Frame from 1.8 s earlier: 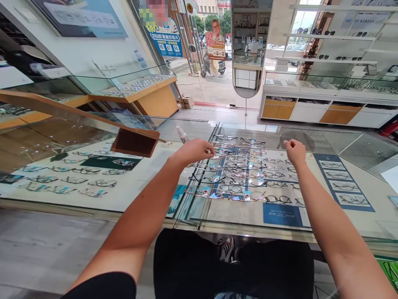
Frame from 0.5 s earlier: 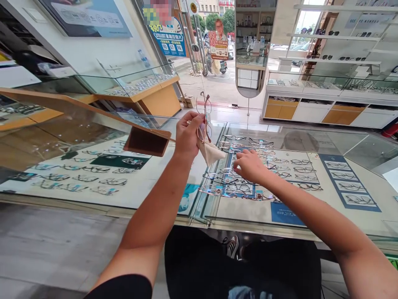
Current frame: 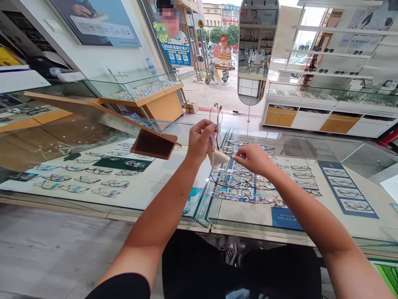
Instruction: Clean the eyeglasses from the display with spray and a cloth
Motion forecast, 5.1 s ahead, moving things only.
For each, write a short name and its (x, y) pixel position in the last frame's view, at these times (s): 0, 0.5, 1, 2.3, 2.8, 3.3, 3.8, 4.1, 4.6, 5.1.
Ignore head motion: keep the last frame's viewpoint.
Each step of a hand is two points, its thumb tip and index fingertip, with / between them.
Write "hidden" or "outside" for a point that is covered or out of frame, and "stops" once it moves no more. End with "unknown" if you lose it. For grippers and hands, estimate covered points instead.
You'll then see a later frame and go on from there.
thin metal-framed eyeglasses with blue tag: (217, 127) (271, 107) (271, 107) (271, 96) (274, 103) (271, 108) (286, 106) (289, 106) (280, 109) (275, 113)
beige cleaning cloth: (218, 157) (251, 145) (246, 148) (244, 145) (239, 149) (237, 151) (196, 160) (192, 163) (197, 162) (205, 157)
small white spray bottle: (202, 140) (202, 140) (202, 140) (202, 140) (202, 140) (202, 140) (202, 140) (202, 140) (198, 136) (208, 130)
left hand: (218, 123)/(211, 130) (275, 110)/(265, 116) (270, 111)/(266, 118) (258, 101)/(254, 109) (257, 106)/(256, 112) (267, 117)/(262, 118) (211, 115)/(210, 122) (203, 137)/(186, 133) (204, 135)/(201, 137) (208, 119)/(205, 131)
right hand: (234, 157)/(236, 162) (271, 115)/(274, 124) (275, 115)/(278, 124) (287, 123)/(290, 99) (266, 129)/(268, 112) (254, 128)/(251, 120) (273, 118)/(263, 122) (276, 117)/(266, 123) (270, 119)/(261, 125) (267, 120)/(259, 126)

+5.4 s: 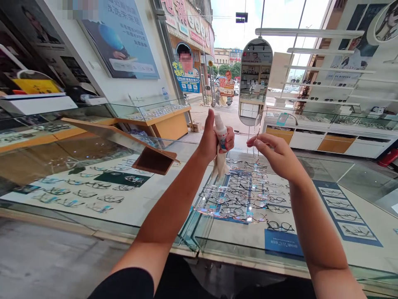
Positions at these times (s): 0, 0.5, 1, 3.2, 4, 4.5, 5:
thin metal-framed eyeglasses with blue tag: (260, 138) (250, 141) (259, 136) (266, 132) (255, 137) stops
beige cleaning cloth: (221, 164) (223, 161) (228, 162) (194, 166) (228, 167) (235, 160) (236, 158)
small white spray bottle: (221, 134) (227, 133) (223, 128) (205, 153) hidden hidden hidden
left hand: (212, 106)/(227, 136) (236, 121)/(233, 144) (223, 111)/(235, 141) (214, 147)/(201, 145) (244, 137)/(238, 128) (248, 134)/(236, 133) (245, 130)/(243, 135)
right hand: (253, 141)/(246, 147) (246, 144)/(238, 152) (259, 131)/(250, 136) (266, 126)/(257, 130) (258, 130)/(246, 137) (256, 131)/(246, 138) (257, 132)/(246, 143)

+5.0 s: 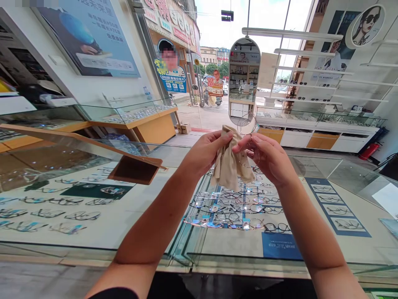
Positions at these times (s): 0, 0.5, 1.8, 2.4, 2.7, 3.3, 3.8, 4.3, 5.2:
thin metal-framed eyeglasses with blue tag: (249, 141) (258, 137) (254, 128) (241, 129) (245, 130) (250, 132) (248, 131) (246, 131) (242, 127)
beige cleaning cloth: (229, 162) (236, 161) (244, 159) (229, 150) (232, 153) (241, 164) (242, 167) (241, 165) (240, 164)
left hand: (237, 132)/(235, 138) (234, 134)/(239, 140) (246, 144)/(246, 144) (237, 132)/(231, 124) (242, 138)/(235, 132) (245, 147)/(249, 149) (252, 151)/(250, 155) (251, 155)/(247, 159) (243, 135)/(244, 145)
right hand: (251, 135)/(239, 146) (257, 129)/(248, 137) (252, 131)/(242, 133) (250, 143)/(255, 150) (248, 137)/(248, 140) (245, 136)/(244, 138) (246, 137)/(246, 140) (248, 136)/(246, 139) (247, 135)/(236, 135)

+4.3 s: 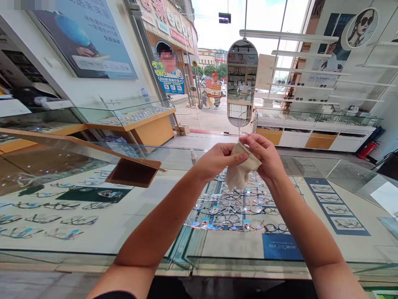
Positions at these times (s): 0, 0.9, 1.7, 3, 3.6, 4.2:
thin metal-framed eyeglasses with blue tag: (245, 132) (241, 129) (243, 128) (237, 126) (244, 131) (237, 144)
beige cleaning cloth: (241, 166) (240, 165) (240, 167) (228, 159) (238, 164) (227, 156)
left hand: (251, 156)/(247, 160) (242, 137)/(244, 146) (249, 145)/(245, 152) (233, 131)/(225, 148) (251, 147)/(247, 148) (224, 126)/(231, 139)
right hand: (247, 137)/(246, 140) (247, 136)/(236, 137) (244, 139)/(237, 142) (238, 146)/(248, 158) (246, 136)/(243, 140) (243, 145)/(244, 151)

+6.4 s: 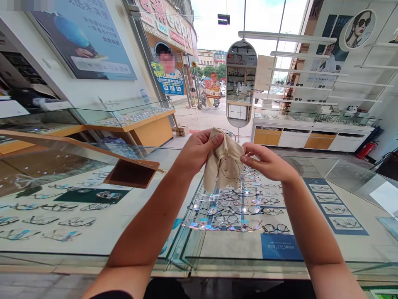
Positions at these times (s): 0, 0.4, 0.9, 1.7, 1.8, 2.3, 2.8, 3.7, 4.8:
thin metal-framed eyeglasses with blue tag: (228, 158) (227, 152) (229, 150) (231, 147) (232, 148) (233, 148) (231, 150) stops
left hand: (226, 133)/(225, 140) (233, 136)/(227, 140) (236, 142)/(229, 141) (238, 153)/(235, 138) (239, 150)/(235, 139) (244, 153)/(235, 141) (236, 137)/(229, 148) (240, 147)/(229, 147) (228, 133)/(224, 147)
right hand: (238, 159)/(243, 163) (232, 155)/(234, 158) (231, 154)/(233, 158) (235, 153)/(237, 156) (236, 152)/(239, 155) (237, 153)/(240, 157) (229, 160)/(229, 163) (231, 159)/(229, 161) (227, 159)/(226, 161)

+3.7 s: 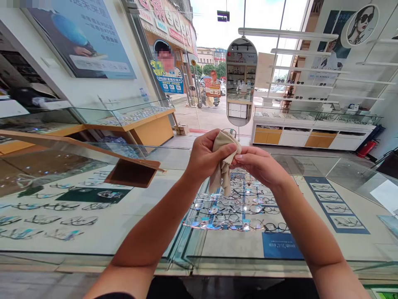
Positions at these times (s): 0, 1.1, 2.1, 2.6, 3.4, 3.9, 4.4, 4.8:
thin metal-framed eyeglasses with blue tag: (233, 149) (230, 149) (252, 135) (242, 140) (258, 134) (249, 153) (249, 153) (240, 135)
beige cleaning cloth: (223, 160) (223, 159) (226, 143) (227, 144) (222, 165) (214, 157) (211, 165) (205, 163)
left hand: (242, 147)/(230, 146) (230, 132)/(225, 146) (210, 122)/(217, 122) (214, 123)/(221, 125) (223, 128)/(224, 139) (246, 161)/(236, 127) (246, 167)/(237, 137) (230, 142)/(215, 118)
right hand: (232, 159)/(230, 160) (228, 159)/(227, 161) (249, 134)/(250, 140) (236, 149)/(234, 152) (254, 136)/(255, 142) (253, 148)/(257, 156) (258, 140)/(252, 149) (284, 117)/(281, 138)

